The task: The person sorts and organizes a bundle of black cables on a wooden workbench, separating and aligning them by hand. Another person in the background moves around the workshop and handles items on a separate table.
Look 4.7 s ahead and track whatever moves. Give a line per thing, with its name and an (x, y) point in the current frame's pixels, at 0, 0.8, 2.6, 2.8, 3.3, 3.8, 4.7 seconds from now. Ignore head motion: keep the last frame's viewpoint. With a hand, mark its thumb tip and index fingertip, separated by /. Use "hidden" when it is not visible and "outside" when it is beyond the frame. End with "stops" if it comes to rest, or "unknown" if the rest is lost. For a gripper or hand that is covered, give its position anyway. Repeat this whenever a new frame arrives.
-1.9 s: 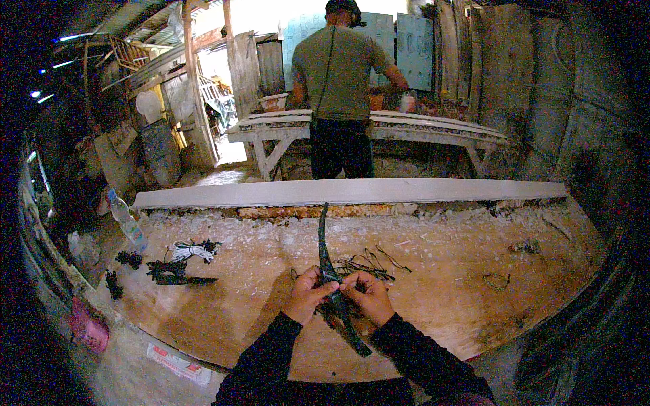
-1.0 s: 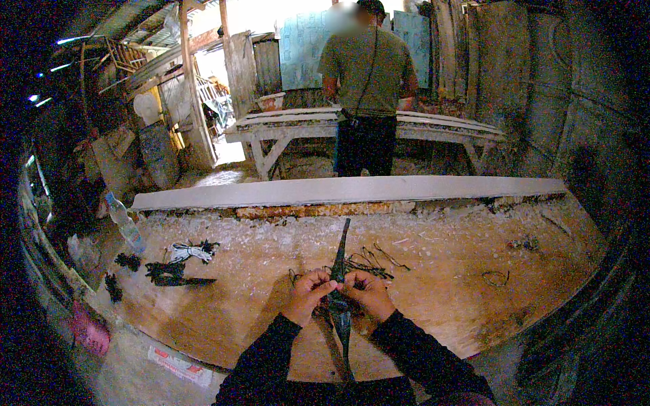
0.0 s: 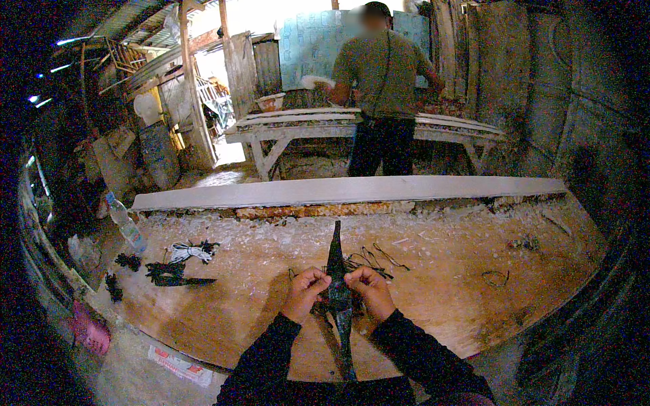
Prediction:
long black plastic strip: (339, 290) (337, 274) (334, 275) (335, 273) (334, 275) (334, 282) (273, 263)
left hand: (332, 280)/(328, 283) (337, 285)/(335, 276) (338, 287)/(338, 283) (339, 287)/(339, 281) (338, 289)/(337, 283) (338, 288)/(340, 286) (266, 258)/(271, 255)

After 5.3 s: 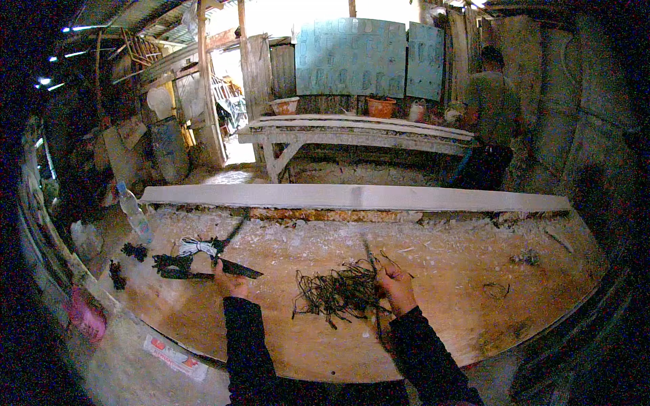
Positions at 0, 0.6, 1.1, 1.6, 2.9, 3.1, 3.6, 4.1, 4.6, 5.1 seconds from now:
long black plastic strip: (222, 261) (311, 274) (341, 285) (345, 284) (343, 290) (342, 282) (344, 290) (342, 288) (219, 261) (259, 266)
left hand: (218, 258)/(225, 258) (315, 271)/(314, 269) (345, 294)/(345, 282) (347, 295)/(345, 288) (346, 288)/(347, 285) (345, 288)/(346, 287) (342, 290)/(349, 287) (334, 290)/(340, 284) (209, 257)/(219, 246) (251, 244)/(259, 243)
right hand: (376, 274)/(377, 281) (354, 292)/(364, 300) (348, 290)/(349, 292) (352, 291)/(356, 296) (352, 290)/(356, 289) (350, 290)/(352, 291) (352, 286)/(353, 287) (355, 289)/(358, 288) (357, 292)/(363, 291) (356, 289)/(358, 284)

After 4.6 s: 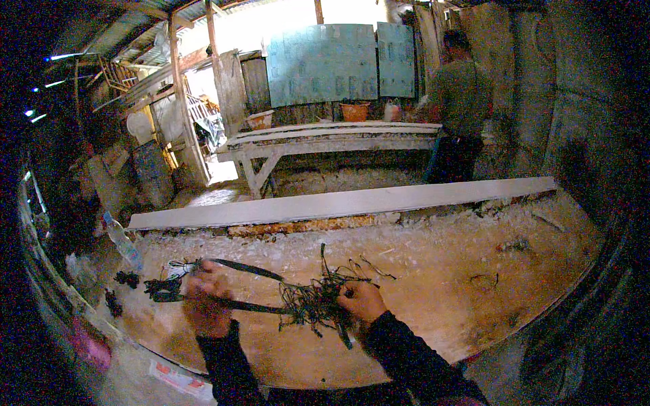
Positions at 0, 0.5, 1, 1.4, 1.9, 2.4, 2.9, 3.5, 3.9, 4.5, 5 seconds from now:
long black plastic strip: (200, 281) (237, 284) (329, 288) (330, 288) (331, 286) (331, 289) (332, 289) (327, 288) (302, 281) (201, 273) (302, 280)
left hand: (190, 278)/(198, 268) (226, 263)/(234, 261) (330, 293)/(331, 286) (331, 295)/(330, 289) (331, 293)/(328, 293) (332, 294)/(329, 295) (333, 297)/(331, 294) (326, 293)/(325, 296) (301, 287)/(307, 279) (188, 274)/(193, 268) (302, 285)/(302, 281)
right hand: (339, 299)/(345, 297) (339, 296)/(341, 291) (333, 289)/(332, 292) (337, 292)/(337, 292) (336, 294)/(339, 294) (337, 294)/(340, 295) (336, 296)/(343, 296) (333, 296)/(336, 296) (337, 299)/(341, 297) (338, 306)/(343, 300) (330, 291)/(332, 293)

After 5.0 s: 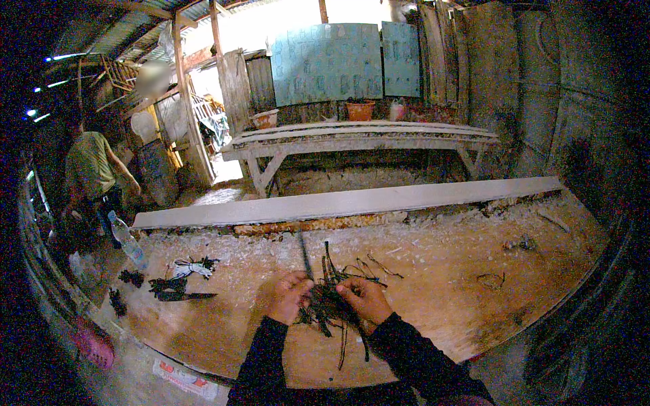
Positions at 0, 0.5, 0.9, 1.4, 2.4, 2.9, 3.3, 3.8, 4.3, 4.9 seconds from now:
long black plastic strip: (309, 279) (335, 288) (335, 285) (336, 287) (334, 288) (229, 270) (232, 288) (285, 282) (333, 274) (342, 264)
left hand: (310, 284)/(309, 280) (335, 297)/(334, 286) (334, 292)/(332, 290) (337, 293)/(332, 293) (333, 295)/(334, 295) (220, 264)/(226, 262) (205, 270)/(210, 268) (281, 278)/(283, 275) (302, 281)/(305, 281) (302, 282)/(301, 278)
right hand: (337, 290)/(340, 292) (339, 294)/(341, 296) (340, 295)/(342, 294) (342, 297)/(345, 294) (341, 295)/(343, 296) (347, 299)/(352, 298) (363, 275)/(365, 281) (346, 289)/(350, 288) (360, 275)/(358, 266) (402, 251)/(387, 247)

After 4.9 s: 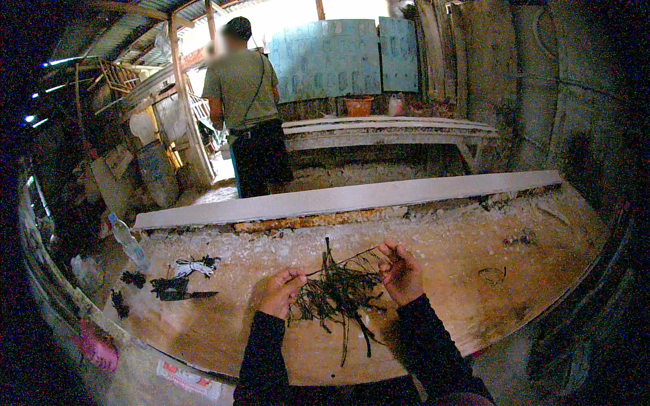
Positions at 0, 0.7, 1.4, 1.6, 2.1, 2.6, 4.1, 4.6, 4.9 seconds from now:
long black plastic strip: (343, 261) (348, 257) (330, 256) (333, 260) (335, 257) (328, 260) (314, 268) stops
left hand: (304, 279)/(303, 275) (301, 278)/(296, 277) (338, 286)/(337, 286) (339, 287)/(338, 286) (341, 290)/(339, 286) (340, 288)/(340, 287) (329, 283)/(332, 287) (336, 286)/(338, 290) (329, 282)/(332, 285)
right hand: (402, 247)/(387, 242) (410, 248)/(409, 231) (349, 284)/(348, 281) (347, 286)/(348, 284) (346, 286)/(348, 285) (345, 287)/(348, 285) (338, 297)/(339, 292) (344, 284)/(345, 283) (342, 290)/(341, 287)

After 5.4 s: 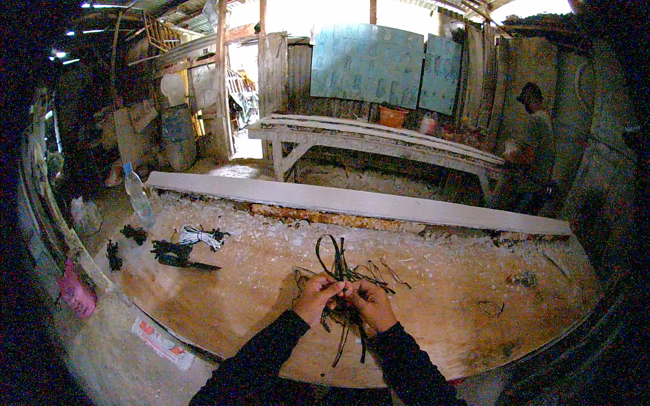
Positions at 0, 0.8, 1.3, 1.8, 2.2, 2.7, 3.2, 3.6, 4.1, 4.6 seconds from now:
long black plastic strip: (330, 263) (344, 266) (350, 265) (364, 275) (368, 280) (350, 289) (349, 289) (349, 284) (351, 287) (347, 290)
left hand: (341, 284)/(343, 285) (347, 291)/(342, 288) (343, 288)/(342, 285) (340, 287)/(337, 281) (342, 290)/(340, 279) (348, 294)/(343, 284) (347, 291)/(339, 276) (344, 288)/(338, 272) (345, 291)/(344, 281) (344, 288)/(341, 281)

